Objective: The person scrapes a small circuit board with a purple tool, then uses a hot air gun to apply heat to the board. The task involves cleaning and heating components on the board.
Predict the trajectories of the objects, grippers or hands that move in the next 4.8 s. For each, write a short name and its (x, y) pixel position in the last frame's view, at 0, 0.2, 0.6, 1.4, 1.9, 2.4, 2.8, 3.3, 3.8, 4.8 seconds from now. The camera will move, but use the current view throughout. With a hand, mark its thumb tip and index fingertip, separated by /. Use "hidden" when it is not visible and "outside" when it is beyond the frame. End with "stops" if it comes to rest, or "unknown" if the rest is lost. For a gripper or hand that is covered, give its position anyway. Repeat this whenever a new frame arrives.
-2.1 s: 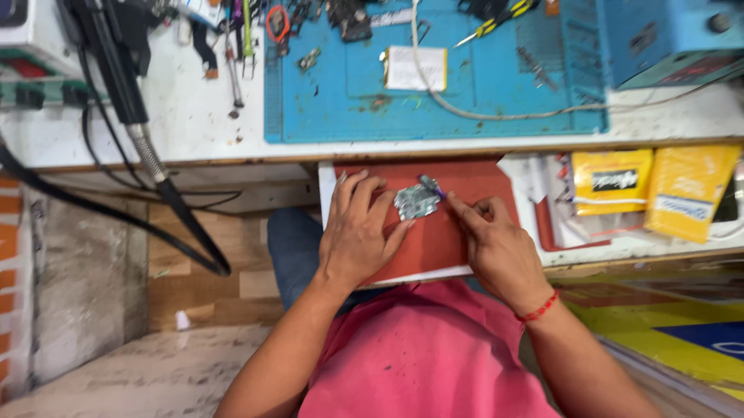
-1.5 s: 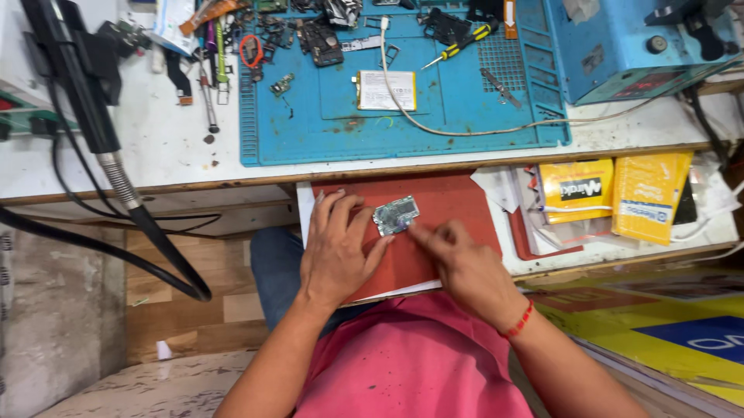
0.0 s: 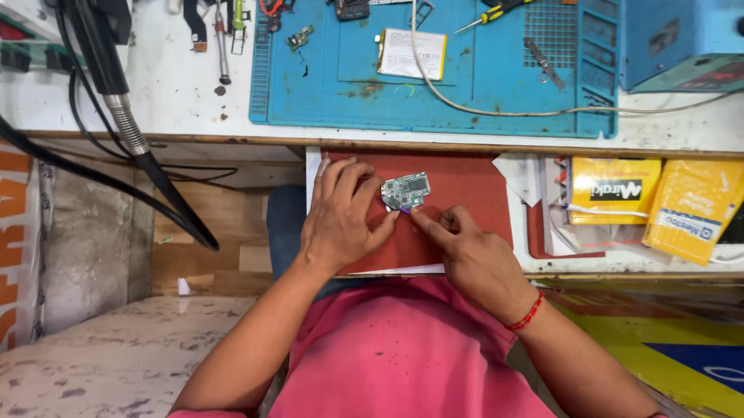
small purple-handled brush: (403, 207) (417, 193) (418, 205) (427, 186) (413, 200) (421, 206) (425, 194) (430, 188) (426, 185) (417, 198)
left hand: (392, 216)/(377, 181) (390, 218)/(377, 182) (392, 228)/(378, 196) (392, 222)/(378, 188) (392, 224)/(375, 188) (395, 224)/(378, 186) (396, 222)/(380, 187) (396, 224)/(379, 186) (395, 223)/(378, 187) (388, 223)/(378, 193)
right hand: (452, 248)/(417, 210) (451, 241)/(424, 202) (443, 237)/(429, 210) (457, 229)/(442, 196) (441, 242)/(419, 205) (453, 248)/(429, 206) (455, 240)/(434, 200) (466, 241)/(444, 199) (456, 230)/(439, 195) (441, 237)/(422, 201)

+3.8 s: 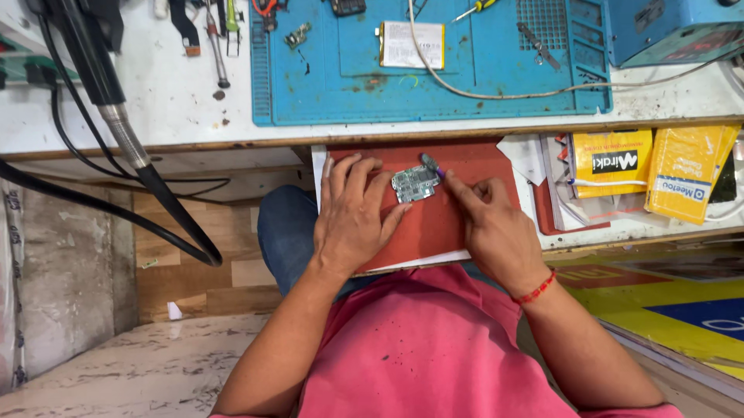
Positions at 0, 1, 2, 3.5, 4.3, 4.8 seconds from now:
small purple-handled brush: (436, 170) (428, 183) (414, 205) (433, 190) (430, 175) (434, 178)
right hand: (469, 212)/(449, 178) (455, 219)/(434, 185) (450, 237)/(425, 205) (465, 235)/(439, 185) (462, 219)/(438, 182) (465, 211)/(443, 177)

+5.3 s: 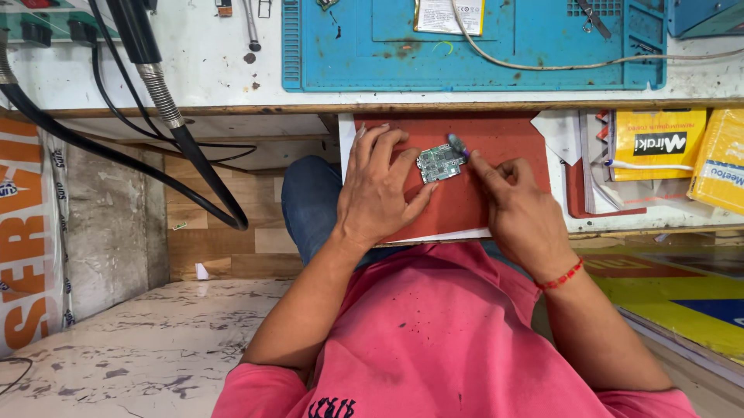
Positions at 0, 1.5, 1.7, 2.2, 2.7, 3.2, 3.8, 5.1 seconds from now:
small purple-handled brush: (463, 150) (461, 144) (439, 174) (445, 175) (444, 178) (441, 177) (467, 145) (456, 162)
right hand: (494, 196)/(473, 157) (493, 188)/(473, 149) (485, 210)/(454, 177) (487, 210)/(455, 176) (479, 212)/(454, 176) (487, 216)/(454, 179) (493, 189)/(475, 154) (494, 197)/(467, 160)

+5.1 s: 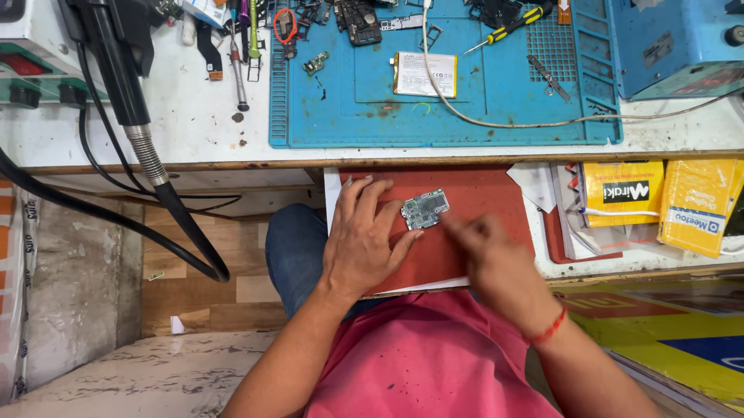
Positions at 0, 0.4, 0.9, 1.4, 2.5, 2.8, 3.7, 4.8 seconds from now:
small purple-handled brush: (436, 215) (430, 215) (446, 197) (437, 206) (419, 223) (421, 224) (444, 202) (429, 212)
right hand: (473, 248)/(446, 213) (470, 253)/(439, 216) (476, 244)/(458, 204) (469, 246)/(448, 210) (460, 255)/(434, 219) (456, 260)/(430, 224) (478, 247)/(454, 212) (462, 246)/(437, 212)

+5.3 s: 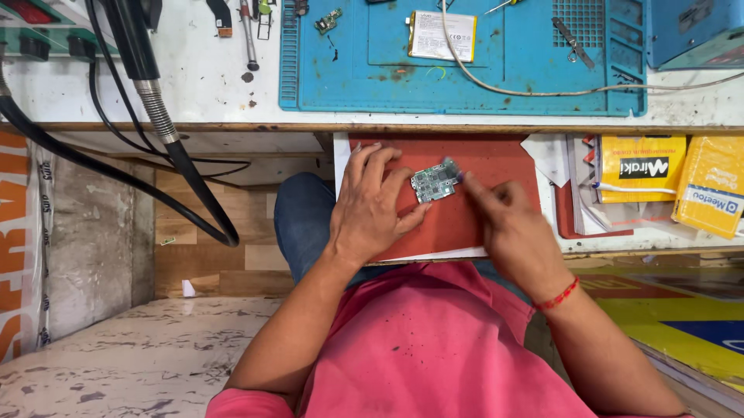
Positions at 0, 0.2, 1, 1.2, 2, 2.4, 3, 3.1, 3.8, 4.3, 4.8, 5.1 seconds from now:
small purple-handled brush: (457, 173) (453, 174) (452, 167) (456, 172) (453, 165) (431, 193) (464, 167) (436, 194) (453, 178) (440, 177) (449, 169) (449, 170)
right hand: (486, 215)/(467, 178) (483, 217)/(463, 180) (486, 211)/(462, 170) (482, 226)/(457, 184) (480, 211)/(459, 169) (469, 230)/(442, 193) (486, 209)/(470, 173) (467, 229)/(445, 193) (482, 219)/(459, 182) (475, 220)/(450, 179) (479, 216)/(459, 177) (473, 210)/(458, 175)

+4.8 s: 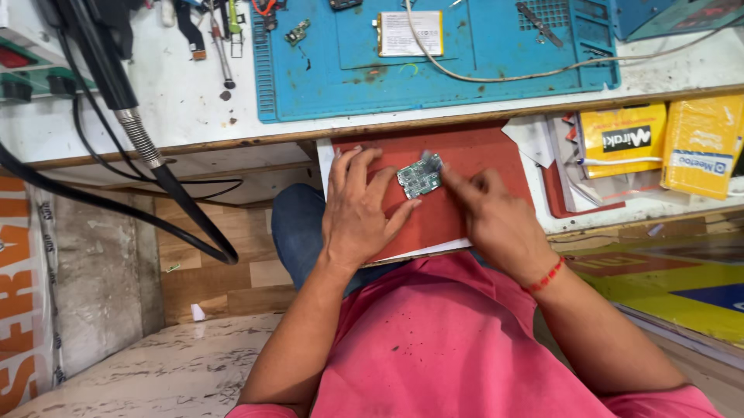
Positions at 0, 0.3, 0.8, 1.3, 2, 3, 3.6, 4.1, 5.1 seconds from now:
small purple-handled brush: (435, 165) (434, 166) (441, 168) (433, 169) (420, 195) (425, 183) (422, 189) (430, 177) (445, 163)
right hand: (470, 209)/(445, 172) (463, 203)/(443, 170) (476, 208)/(451, 173) (467, 207)/(443, 175) (458, 225)/(431, 193) (461, 220)/(432, 181) (459, 221)/(431, 188) (463, 209)/(437, 176) (478, 202)/(458, 167)

